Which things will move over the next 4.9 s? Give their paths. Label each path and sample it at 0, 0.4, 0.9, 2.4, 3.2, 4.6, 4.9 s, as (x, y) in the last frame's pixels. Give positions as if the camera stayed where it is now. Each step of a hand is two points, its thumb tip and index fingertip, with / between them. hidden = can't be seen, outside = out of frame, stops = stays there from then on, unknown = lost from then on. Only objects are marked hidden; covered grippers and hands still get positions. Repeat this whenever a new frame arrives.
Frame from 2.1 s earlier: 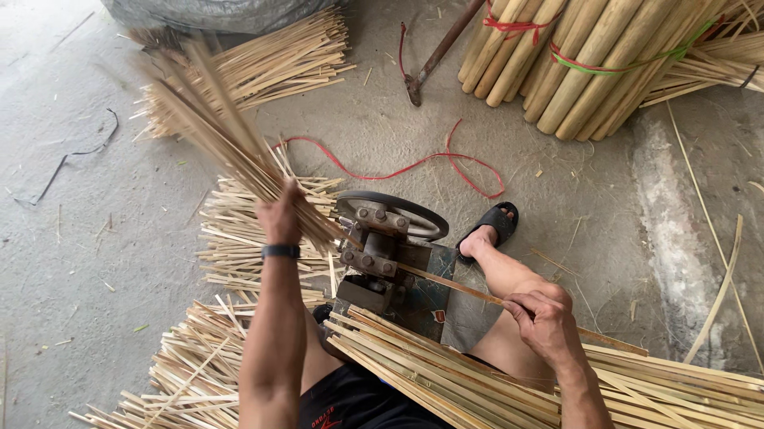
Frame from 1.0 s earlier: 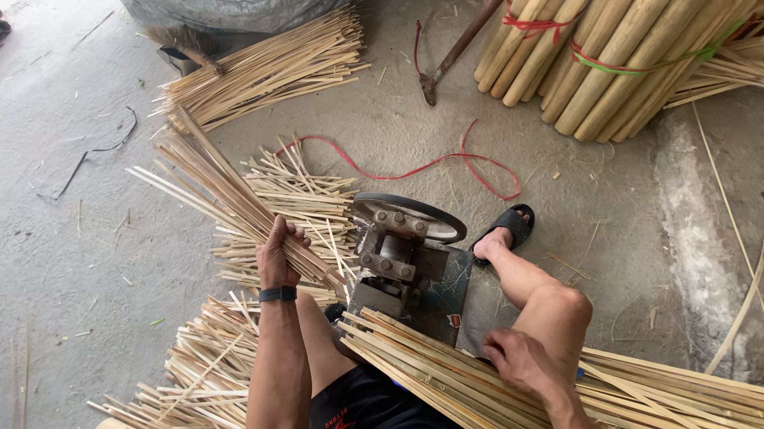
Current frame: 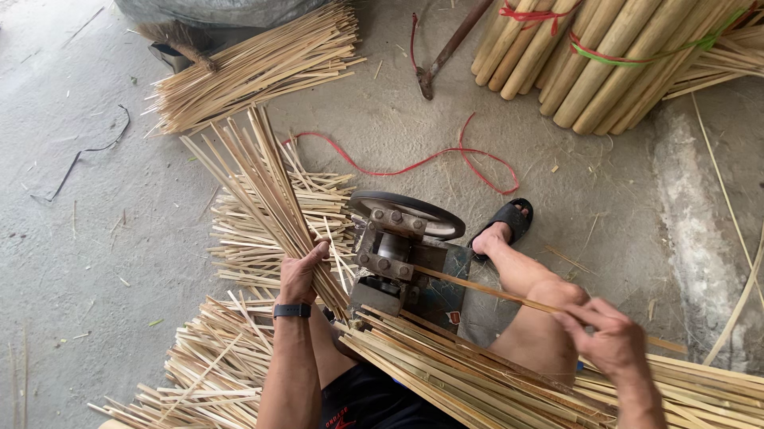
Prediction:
thick bunch of thin bamboo strips: (277, 209) (278, 209) (238, 213) (255, 216) (266, 206) (245, 215) (256, 202)
single bamboo strip: (543, 307) (362, 252) hidden hidden hidden hidden hidden
single bamboo strip: hidden hidden hidden (555, 314) (254, 218) hidden hidden
single bamboo strip: hidden hidden hidden hidden hidden (374, 255) (256, 214)
left hand: (323, 245)/(317, 236) (324, 240)/(329, 237) (276, 228)/(284, 233) (304, 239)/(298, 228) (312, 229)/(318, 231) (290, 230)/(295, 231) (300, 225)/(302, 220)
right hand: (556, 320)/(563, 312) (495, 323)/(509, 313) (538, 319)/(542, 314) (556, 313)/(562, 310) (486, 349)/(487, 349) (481, 303)/(492, 284) (482, 360)/(486, 353)

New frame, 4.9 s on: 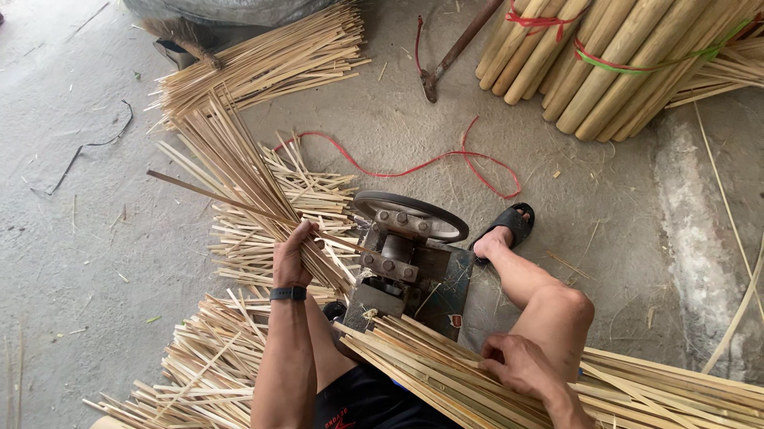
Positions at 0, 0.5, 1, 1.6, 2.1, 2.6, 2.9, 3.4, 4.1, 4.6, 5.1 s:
thick bunch of thin bamboo strips: (260, 200) (243, 206) (279, 200) (250, 202) (289, 211) (276, 201) (269, 190) (258, 183) (268, 190) (284, 167) (262, 221)
single bamboo strip: hidden (560, 313) (361, 248) hidden hidden hidden hidden hidden hidden hidden hidden
single bamboo strip: hidden hidden hidden (550, 336) (464, 286) (262, 218) (267, 204) hidden hidden hidden hidden
single bamboo strip: hidden hidden hidden hidden hidden (549, 355) (573, 339) (534, 313) (262, 211) hidden hidden
single bamboo strip: hidden hidden hidden hidden hidden hidden hidden hidden (539, 342) (545, 312) (394, 258)
left hand: (304, 224)/(305, 219) (288, 227)/(289, 227) (324, 233)/(329, 231) (288, 223)/(295, 227) (328, 239)/(331, 233) (315, 229)/(322, 230) (309, 215)/(315, 219) (299, 213)/(303, 216) (312, 225)/(317, 225) (322, 195)/(319, 195) (302, 245)/(299, 234)
right hand: (482, 364)/(486, 357) (560, 316)/(566, 311) (497, 335)/(502, 323) (537, 337)/(541, 330) (502, 309)/(512, 297) (501, 355)/(502, 349) (544, 338)/(552, 329) (516, 313)/(519, 298) (500, 341)/(498, 333) (520, 302)/(523, 296) (481, 300)/(492, 285)

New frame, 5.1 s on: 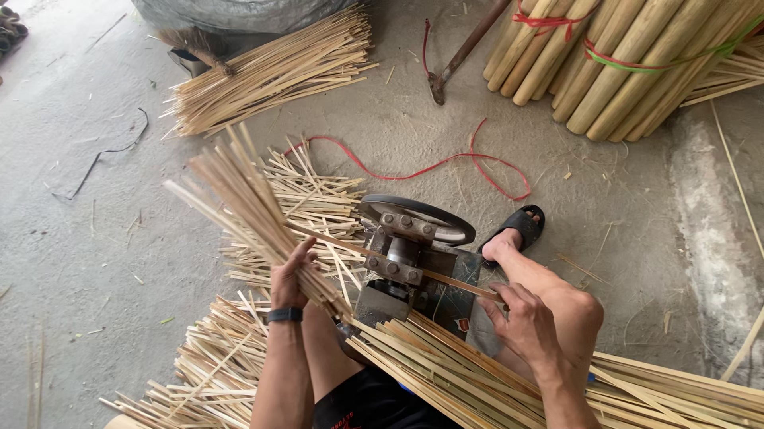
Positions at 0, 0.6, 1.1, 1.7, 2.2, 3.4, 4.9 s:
thick bunch of thin bamboo strips: (263, 226) (236, 219) (178, 346) (210, 368) hidden hidden hidden
bundle of long bamboo slats: (460, 379) (459, 378) (449, 359) (446, 355) (479, 351) stops
left hand: (302, 250)/(299, 239) (267, 227)/(279, 234) (231, 345)/(230, 349) (241, 352)/(200, 374) (251, 325)/(216, 322) (328, 235)/(324, 227) (293, 229)/(307, 227)
right hand: (481, 303)/(492, 288) (475, 356)/(479, 349) (488, 348)/(487, 336) (477, 374)/(488, 312) (482, 366)/(472, 320) (542, 350)/(541, 333) (572, 327)/(577, 325)

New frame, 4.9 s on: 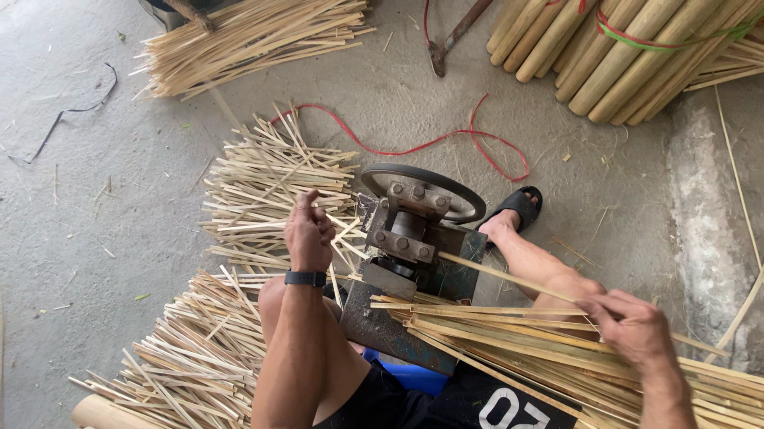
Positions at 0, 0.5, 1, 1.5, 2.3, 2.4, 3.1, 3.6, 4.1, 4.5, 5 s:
slim bunch of thin bamboo strips: hidden (284, 159) (285, 186) (298, 170) (277, 200) (272, 199) (292, 188) (281, 191) (292, 189) (304, 185) (284, 194)
single bamboo strip: (579, 303) (386, 232) hidden hidden hidden hidden hidden hidden hidden hidden hidden
single bamboo strip: hidden (517, 309) (571, 304) (512, 271) hidden hidden hidden hidden hidden hidden hidden
single bamboo strip: hidden hidden hidden hidden (553, 294) (554, 292) (271, 187) hidden hidden hidden hidden
single bamboo strip: hidden hidden hidden hidden hidden hidden hidden (568, 312) (568, 291) (479, 263) (266, 193)
left hand: (301, 195)/(315, 195) (322, 194)/(338, 198) (297, 195)/(320, 191) (330, 188)/(343, 197) (292, 199)/(315, 197) (282, 202)/(305, 198) (310, 193)/(330, 197) (300, 195)/(319, 198) (315, 191)/(332, 199) (334, 193)/(344, 198) (295, 196)/(318, 200)
right hand: (583, 306)/(587, 305) (525, 311)/(536, 297) (590, 309)/(595, 304) (547, 290)/(553, 283) (537, 290)/(540, 282) (522, 285)/(526, 276) (533, 321)/(532, 315) (485, 234)/(488, 232) stops

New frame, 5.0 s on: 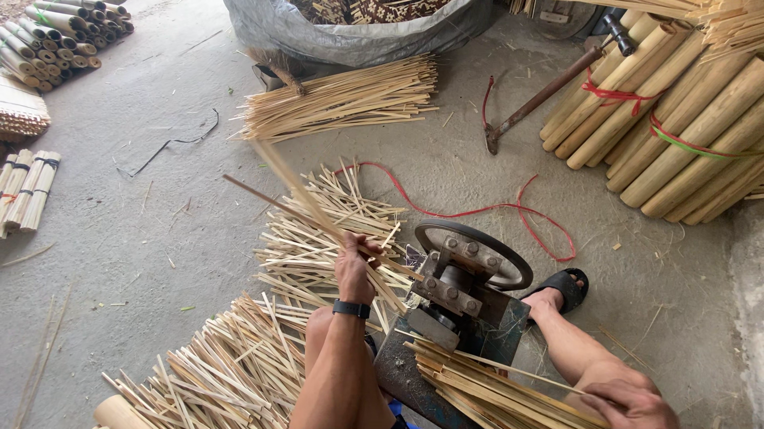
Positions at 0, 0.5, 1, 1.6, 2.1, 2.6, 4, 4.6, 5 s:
slim bunch of thin bamboo strips: (334, 230) (339, 230) (342, 229) (342, 227) (330, 231) (351, 228) stops
single bamboo strip: (573, 390) (607, 405) (602, 379) (329, 223) hidden hidden hidden hidden hidden
single bamboo strip: hidden hidden hidden hidden (616, 383) (491, 319) hidden hidden hidden
single bamboo strip: hidden hidden hidden hidden hidden hidden (596, 370) (489, 318) (326, 226)
left hand: (344, 233)/(363, 240) (360, 233)/(372, 242) (365, 232)/(372, 244) (357, 233)/(372, 241) (339, 233)/(358, 240) (371, 236)/(381, 247) (364, 232)/(374, 249) (380, 240)/(387, 250) (364, 235)/(376, 246)
right hand: (516, 303)/(523, 299) (512, 300)/(520, 296) (546, 334)/(555, 328) (560, 404)/(571, 402) (644, 399)/(651, 403) (576, 366)/(589, 357) (636, 386)/(640, 383) (575, 371)/(582, 363) (574, 394)/(576, 389)

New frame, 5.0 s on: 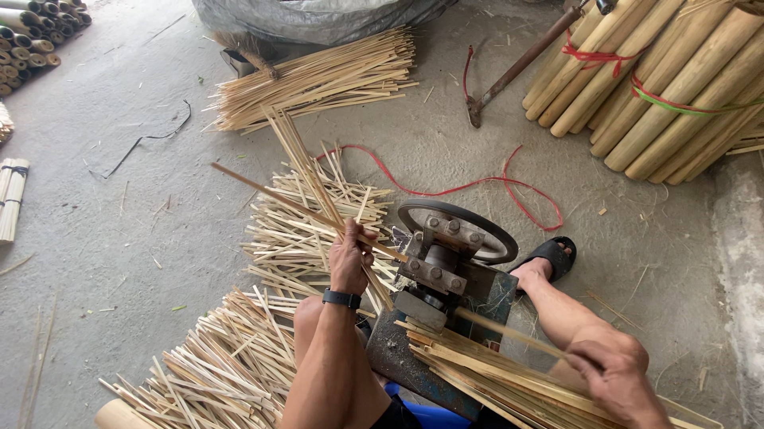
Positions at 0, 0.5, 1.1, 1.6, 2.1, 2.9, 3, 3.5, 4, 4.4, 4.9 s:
slim bunch of thin bamboo strips: (331, 214) (328, 213) (338, 211) (319, 213) (323, 213) (327, 212) (317, 215) (333, 213) (341, 212) (332, 211) (312, 222)
single bamboo strip: (579, 362) (588, 343) (460, 282) (290, 212) hidden hidden hidden hidden hidden hidden hidden
single bamboo strip: hidden hidden hidden (572, 357) (593, 332) (312, 206) (305, 207) hidden hidden hidden hidden
single bamboo strip: hidden hidden hidden hidden hidden hidden hidden (590, 335) (508, 302) (312, 207) hidden
left hand: (347, 219)/(360, 229) (352, 220)/(359, 227) (360, 218)/(367, 226) (334, 217)/(350, 223) (349, 216)/(355, 226) (350, 214)/(361, 221) (337, 215)/(348, 221) (365, 218)/(369, 220) (372, 219)/(375, 222) (355, 216)/(365, 226) (329, 219)/(342, 224)
right hand: (565, 357)/(567, 352) (545, 323)/(546, 317) (539, 329)/(546, 326) (570, 361)/(574, 353) (613, 344)/(616, 333) (566, 367)/(569, 355) (580, 361)/(586, 352) (597, 331)/(604, 332) (561, 328)/(567, 323) (554, 372)/(561, 372) (583, 361)/(585, 352)

